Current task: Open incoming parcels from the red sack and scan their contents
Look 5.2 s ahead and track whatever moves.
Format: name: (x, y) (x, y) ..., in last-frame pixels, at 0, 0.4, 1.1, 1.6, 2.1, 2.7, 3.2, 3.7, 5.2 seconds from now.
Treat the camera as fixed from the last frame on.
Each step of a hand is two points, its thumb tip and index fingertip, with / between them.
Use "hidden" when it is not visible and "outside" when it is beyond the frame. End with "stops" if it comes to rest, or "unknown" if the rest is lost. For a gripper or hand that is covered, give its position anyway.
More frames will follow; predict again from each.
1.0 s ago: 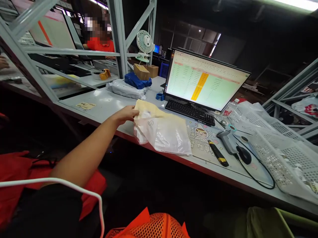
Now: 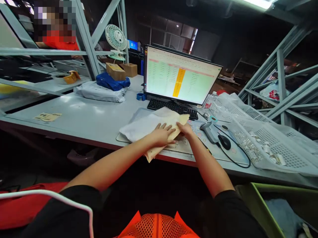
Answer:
yellow and clear plastic pouch: (152, 128) (153, 127) (152, 126) (148, 101) (127, 115) stops
yellow and clear plastic pouch: hidden hidden hidden (160, 129) (160, 129) (156, 126) (163, 125) hidden (105, 113)
grey barcode scanner: (209, 131) (208, 127) (193, 125) (206, 123) (203, 119) (190, 120) (202, 127) (203, 126) (200, 124)
left hand: (176, 143)/(176, 130) (175, 150)/(177, 141) (174, 149)/(177, 141) (139, 118)/(144, 115) (150, 120)/(149, 117) (175, 143)/(176, 138) (159, 133)/(165, 130) unknown
right hand: (176, 121)/(177, 124) (206, 131)/(212, 129) (193, 133)/(197, 134) (205, 129)/(206, 131) (201, 126)/(205, 128) (189, 127)/(193, 128) (202, 132)/(205, 129) (199, 125)/(206, 124) (197, 120)/(198, 116)

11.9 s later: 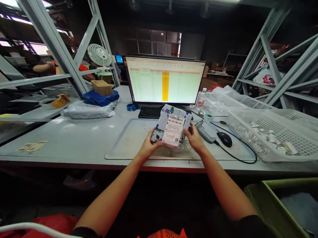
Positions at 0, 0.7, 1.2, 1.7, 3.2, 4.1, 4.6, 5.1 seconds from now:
grey barcode scanner: (205, 132) (193, 133) (195, 125) (193, 121) (199, 131) stops
black and yellow utility knife: (200, 148) (200, 148) (200, 148) (200, 148) (196, 141) (136, 128) (182, 133) (189, 144)
blue and white printed mailer bag: (173, 126) (158, 133) (155, 133) (152, 130) (144, 131) (145, 139) (147, 139) (162, 141)
left hand: (163, 140)/(157, 128) (152, 142)/(141, 127) (148, 139)/(139, 129) (145, 136)/(139, 132) (131, 140)/(124, 127) (137, 149)/(125, 133) (140, 151)/(129, 134) (160, 137)/(158, 134)
right hand: (185, 127)/(188, 119) (194, 140)/(195, 137) (195, 131)/(198, 129) (187, 118)/(190, 113) (200, 146)/(199, 141) (141, 127)/(135, 127) (186, 138)/(180, 132) (171, 123)/(171, 117)

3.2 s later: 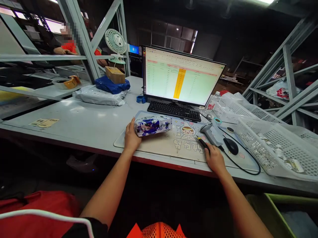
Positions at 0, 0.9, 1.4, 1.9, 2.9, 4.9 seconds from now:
black and yellow utility knife: (203, 145) (147, 122) (191, 135) (197, 146) stops
blue and white printed mailer bag: (153, 126) (152, 134) (155, 134) (170, 139) (167, 142) (142, 172)
left hand: (140, 133)/(135, 119) (145, 142)/(135, 125) (148, 145)/(138, 126) (169, 135)/(167, 131) (168, 139)/(162, 143) (118, 200)/(123, 214)
right hand: (207, 150)/(205, 144) (153, 122)/(146, 120) (195, 140)/(189, 133) (182, 123)/(182, 116) (155, 126)/(158, 127) (166, 201)/(165, 182)

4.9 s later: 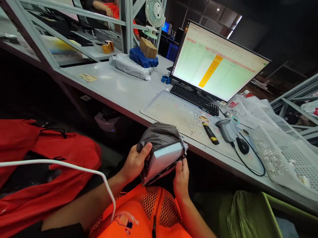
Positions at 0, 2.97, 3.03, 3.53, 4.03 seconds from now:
grey barcode scanner: (226, 130) (230, 123) (229, 121) (230, 110) hidden
blue and white printed mailer bag: (161, 138) (303, 223) (303, 223) hidden hidden
pale blue box: (165, 159) (188, 118) (188, 118) (188, 118) (183, 113)
left hand: (150, 145)/(148, 158) (180, 113)/(177, 108) (180, 113)/(177, 109) (178, 113)/(176, 110) (173, 109)/(168, 105)
right hand: (180, 161)/(179, 151) (219, 124)/(223, 125) (220, 125)/(223, 126) (226, 122)/(229, 123) unknown

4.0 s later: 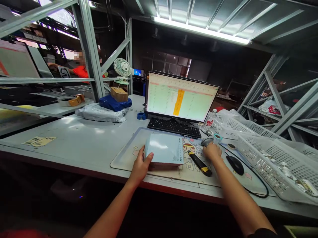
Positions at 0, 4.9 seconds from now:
left hand: (152, 150)/(147, 144) outside

